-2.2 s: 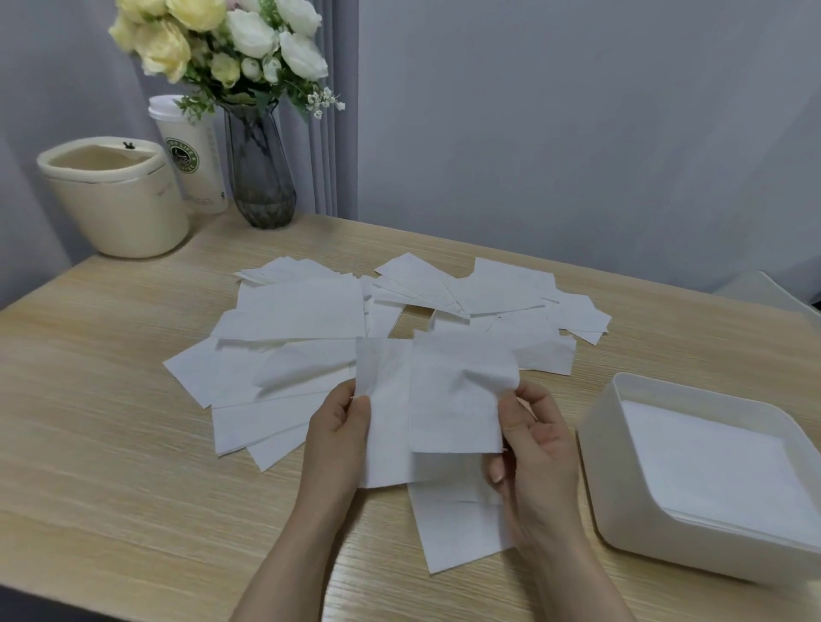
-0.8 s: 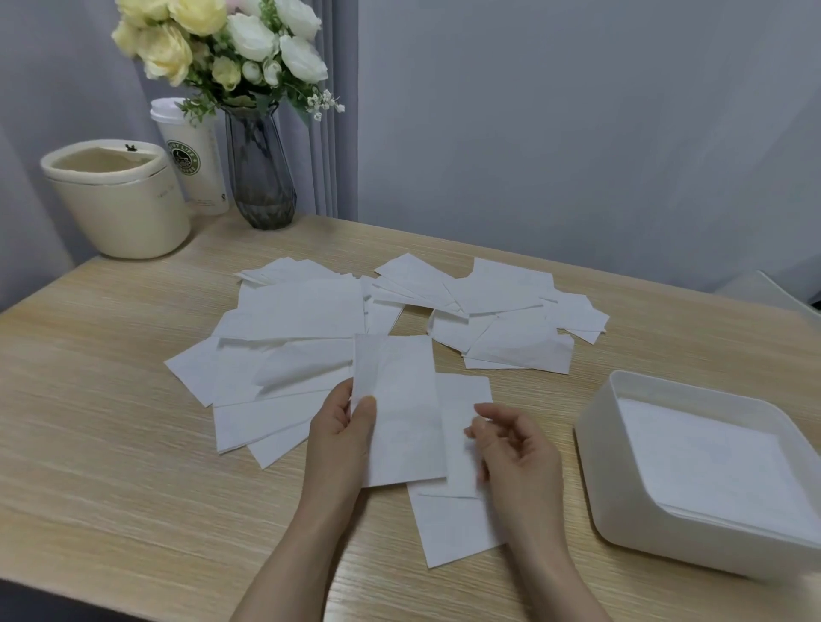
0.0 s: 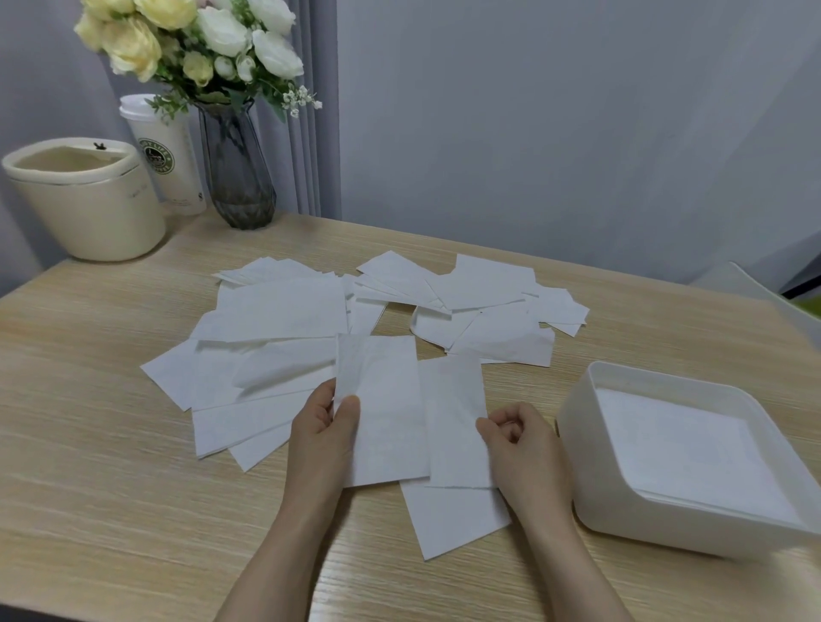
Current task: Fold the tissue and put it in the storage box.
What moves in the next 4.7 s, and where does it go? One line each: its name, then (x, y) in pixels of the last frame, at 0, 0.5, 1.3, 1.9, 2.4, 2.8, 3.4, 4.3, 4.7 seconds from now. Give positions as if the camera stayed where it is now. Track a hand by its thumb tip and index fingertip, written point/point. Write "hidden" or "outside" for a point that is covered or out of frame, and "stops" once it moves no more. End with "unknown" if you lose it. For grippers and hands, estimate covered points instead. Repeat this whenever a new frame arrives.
small stack of white tissues: (384, 409) (381, 407) (392, 416) (397, 416) (373, 401) (381, 409) (470, 401) (703, 439) (706, 454)
white tissue: (454, 422) (471, 408) (397, 413) (397, 414) hidden hidden hidden hidden hidden
left hand: (352, 399)/(367, 379) (348, 398)/(364, 378) (359, 383)/(381, 384) (370, 401)/(380, 379) (337, 391)/(351, 371) (349, 410)/(360, 388) (428, 402)/(423, 356) (665, 440)/(651, 389) (657, 435)/(649, 417)
right hand: (484, 418)/(489, 425) (513, 411)/(503, 408) (433, 414)/(431, 420) (432, 414)/(429, 418) (433, 444)/(450, 399) (420, 466)/(438, 410) (530, 415)/(520, 395) (774, 444)/(766, 442) (793, 471)/(766, 458)

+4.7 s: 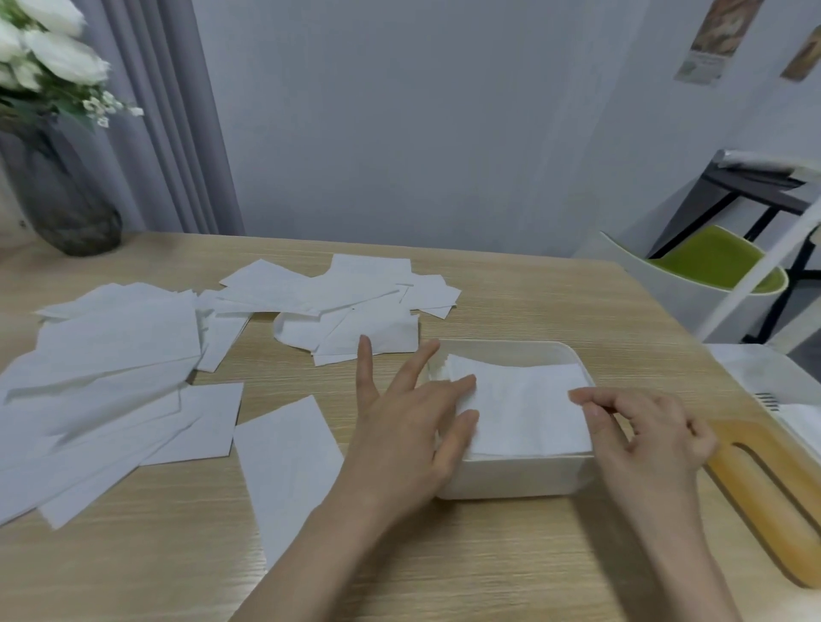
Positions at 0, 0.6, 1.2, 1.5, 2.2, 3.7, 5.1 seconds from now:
white tissue: (290, 472) (290, 472) (290, 472) (290, 472) (290, 472) (292, 424) (175, 454)
left hand: (468, 400)/(474, 384) (471, 405)/(471, 423) (463, 404)/(458, 432) (472, 409)/(472, 421) (247, 420)/(268, 399) (231, 434)/(258, 414) (126, 409)/(148, 416)
right hand: (588, 407)/(569, 400) (562, 414)/(551, 416) (549, 410)/(538, 448) (535, 417)/(524, 433) (295, 474)/(284, 449) (322, 412)/(309, 385) (251, 436)/(253, 424)

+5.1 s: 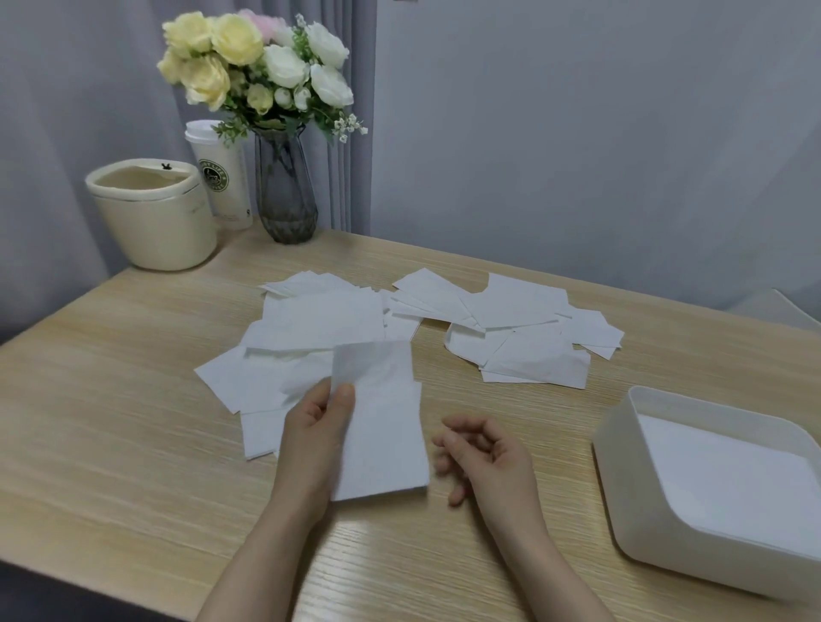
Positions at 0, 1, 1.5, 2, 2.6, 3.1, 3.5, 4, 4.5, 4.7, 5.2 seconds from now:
white tissue: (381, 436) (315, 398) (347, 404) (392, 409) (404, 425) (408, 426) (401, 488) (404, 430) (404, 427) (399, 420) (389, 420)
white tissue: hidden hidden (424, 378) (460, 425) (469, 423) (498, 393) (416, 412) (408, 420) hidden hidden hidden
white tissue: hidden hidden (505, 404) (529, 399) stops
white tissue: hidden hidden (395, 482) (430, 500) stops
left hand: (350, 387)/(365, 397) (277, 376)/(297, 361) (308, 379)/(331, 380) (359, 381)/(380, 388) (374, 391)/(396, 386) (375, 390)/(399, 383) (374, 385)/(392, 388) (366, 388)/(389, 394) (377, 391)/(401, 393) (368, 389)/(389, 389) (359, 392)/(376, 403)
right hand: (444, 437)/(446, 427) (368, 347)/(369, 347) (437, 410)/(440, 420) (477, 420)/(487, 415) (494, 423)/(494, 432) (528, 423)/(515, 415) (456, 429)/(444, 427) (444, 437)/(435, 435) (441, 440)/(430, 442) (452, 438)/(444, 432) (464, 421)/(482, 392)

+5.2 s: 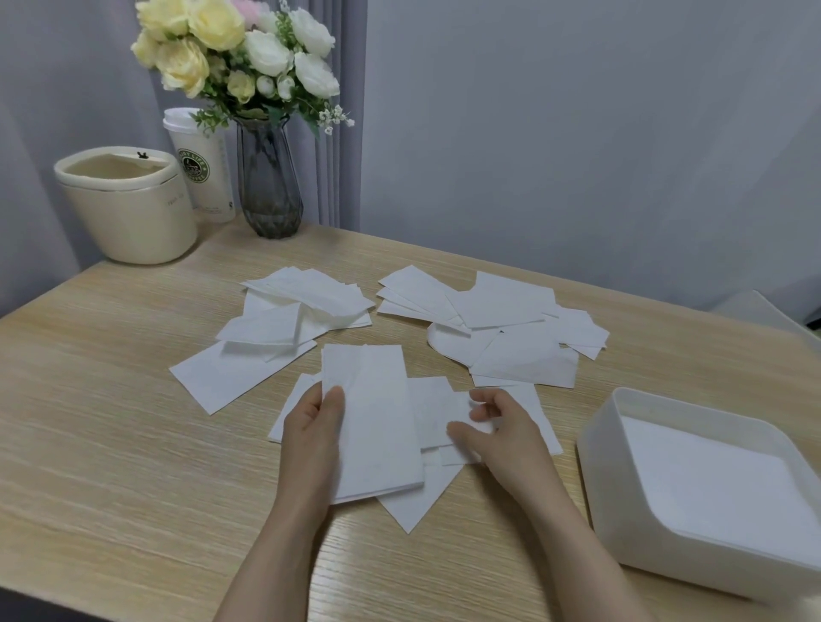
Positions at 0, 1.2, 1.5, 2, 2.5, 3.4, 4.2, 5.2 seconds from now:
white tissue: (371, 422) (378, 424) (383, 427) (399, 432) (395, 436) (397, 435) (398, 438) (481, 398)
white tissue: (434, 410) (472, 459) (473, 458) (498, 403) (400, 424) (398, 428) hidden hidden
left hand: (340, 393)/(358, 404) (345, 393)/(365, 398) (351, 394)/(371, 398) (368, 398)/(392, 395) (365, 390)/(391, 388) (355, 376)/(394, 389) (381, 403)/(394, 386) (418, 373)/(416, 325)
right hand: (448, 422)/(467, 393) (498, 466)/(514, 470) (481, 458)/(510, 453) (534, 414)/(525, 420) (434, 433)/(434, 453) (432, 437)/(434, 455) (426, 444)/(442, 400) (548, 418)/(570, 358)

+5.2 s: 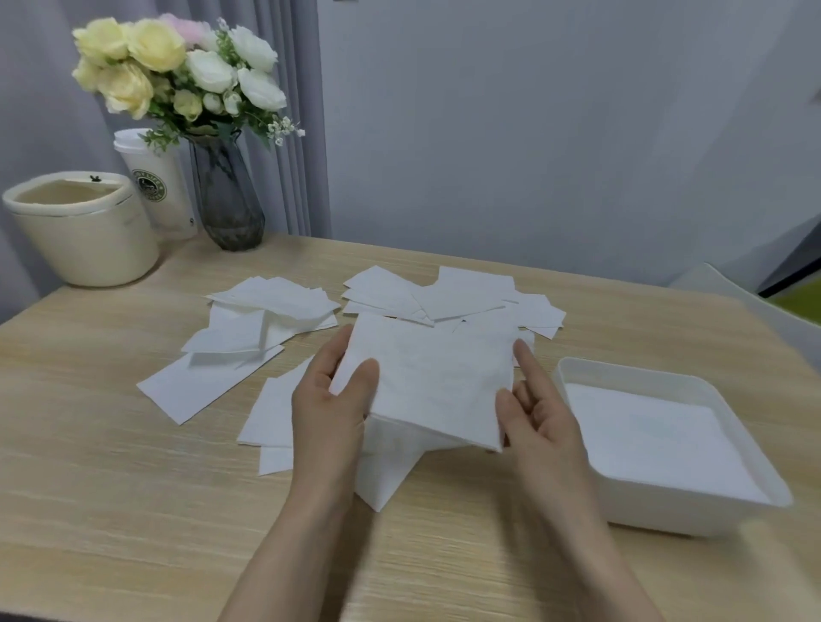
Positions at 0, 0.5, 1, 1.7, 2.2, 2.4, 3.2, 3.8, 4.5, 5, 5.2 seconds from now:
white tissue: (430, 378) (568, 373) (671, 416) (653, 439) (658, 439) (656, 437) stops
white tissue: (326, 389) (326, 389) (326, 389) (326, 389) (326, 389) (326, 389) (326, 389) (326, 389) (326, 389) (348, 393) (347, 394)
left hand: (372, 362)/(367, 318) (494, 377)/(484, 310) (639, 412)/(631, 380) (587, 432)/(612, 431) (616, 424)/(608, 445) (652, 444)/(623, 461) (550, 424)/(563, 402) (338, 424)/(346, 402) stops
right hand: (496, 392)/(511, 335) (630, 382)/(676, 309) (732, 417)/(726, 395) (719, 444)/(697, 433) (718, 444)/(689, 437) (701, 451)/(665, 474) (647, 438)/(619, 419) (419, 426)/(409, 404) (384, 408)/(390, 394) (372, 401)/(388, 392) (372, 400)/(399, 381)

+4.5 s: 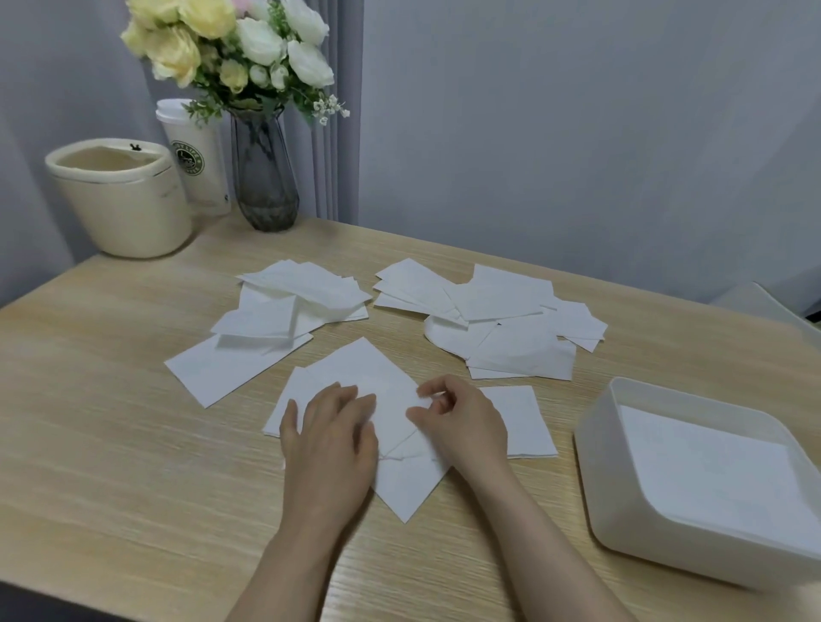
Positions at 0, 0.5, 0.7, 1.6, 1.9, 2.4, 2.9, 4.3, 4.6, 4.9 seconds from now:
white tissue: (372, 389) (373, 390) (372, 390) (376, 385) (407, 376) (403, 384) (395, 404) (392, 408) (395, 410) (372, 411)
white tissue: (513, 419) (513, 419) (513, 419) (513, 419) (513, 419) (513, 419) (513, 419) (492, 435) (482, 416) (423, 419)
left hand: (361, 427)/(375, 403) (360, 426)/(373, 400) (361, 425)/(374, 400) (356, 421)/(367, 394) (349, 410)/(342, 374) (385, 386)/(385, 358) (361, 389)/(368, 365) (362, 399)/(377, 383) (365, 402)/(377, 381) (369, 402)/(378, 380)
right hand: (414, 411)/(421, 396) (402, 402)/(418, 394) (402, 401)/(431, 383) (420, 403)/(422, 409) (447, 402)/(440, 406) (436, 419)/(424, 424) (428, 419)/(435, 398) (518, 412)/(507, 423) (500, 416)/(493, 402) (438, 416)/(438, 399)

